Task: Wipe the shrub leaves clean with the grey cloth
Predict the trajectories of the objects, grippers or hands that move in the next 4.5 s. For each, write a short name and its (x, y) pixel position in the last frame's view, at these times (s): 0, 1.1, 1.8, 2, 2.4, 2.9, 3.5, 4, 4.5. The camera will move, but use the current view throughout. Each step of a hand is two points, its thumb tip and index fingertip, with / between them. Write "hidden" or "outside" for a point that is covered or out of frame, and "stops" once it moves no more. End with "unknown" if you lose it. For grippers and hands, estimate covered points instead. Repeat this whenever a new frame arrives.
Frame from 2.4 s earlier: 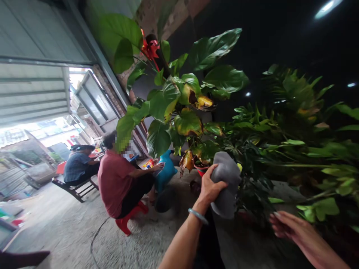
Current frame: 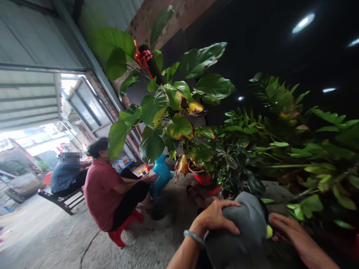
grey cloth: (242, 230) (213, 238) (216, 209) (225, 182) (240, 193) (227, 211) (219, 185) (216, 214) (227, 210)
left hand: (243, 237)/(242, 207) (208, 259)/(207, 221) (214, 211)/(211, 185) (228, 186)/(218, 163) (241, 200)/(236, 171) (224, 219)/(226, 192) (221, 189)/(215, 169) (217, 212)/(213, 189) (228, 216)/(224, 190)
right hand: (261, 217)/(270, 229) (248, 194)/(247, 198) (250, 196)/(249, 200) (252, 198)/(251, 199) (255, 199)/(257, 203) (255, 196)/(257, 198) (251, 194)/(255, 196) (253, 200)/(255, 195) (256, 198)/(256, 196)

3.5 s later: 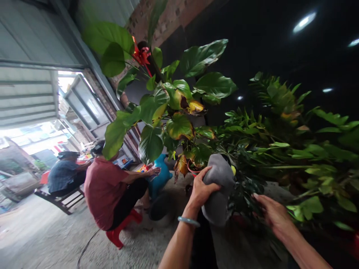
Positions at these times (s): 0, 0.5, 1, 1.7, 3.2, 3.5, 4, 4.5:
grey cloth: (219, 187) (216, 216) (227, 212) (231, 209) (224, 197) (220, 215) (221, 231) (223, 229)
left hand: (221, 191)/(214, 170) (216, 214)/(212, 190) (228, 218)/(224, 191) (231, 216)/(227, 192) (226, 203)/(218, 182) (223, 215)/(218, 191) (222, 231)/(218, 207) (224, 226)/(220, 202)
right hand: (251, 196)/(255, 197) (253, 201)/(254, 197) (255, 200)/(256, 197) (258, 204)/(258, 198) (258, 205)/(260, 199) (262, 207)/(262, 201) (263, 208)/(264, 202) (262, 208)/(262, 203)

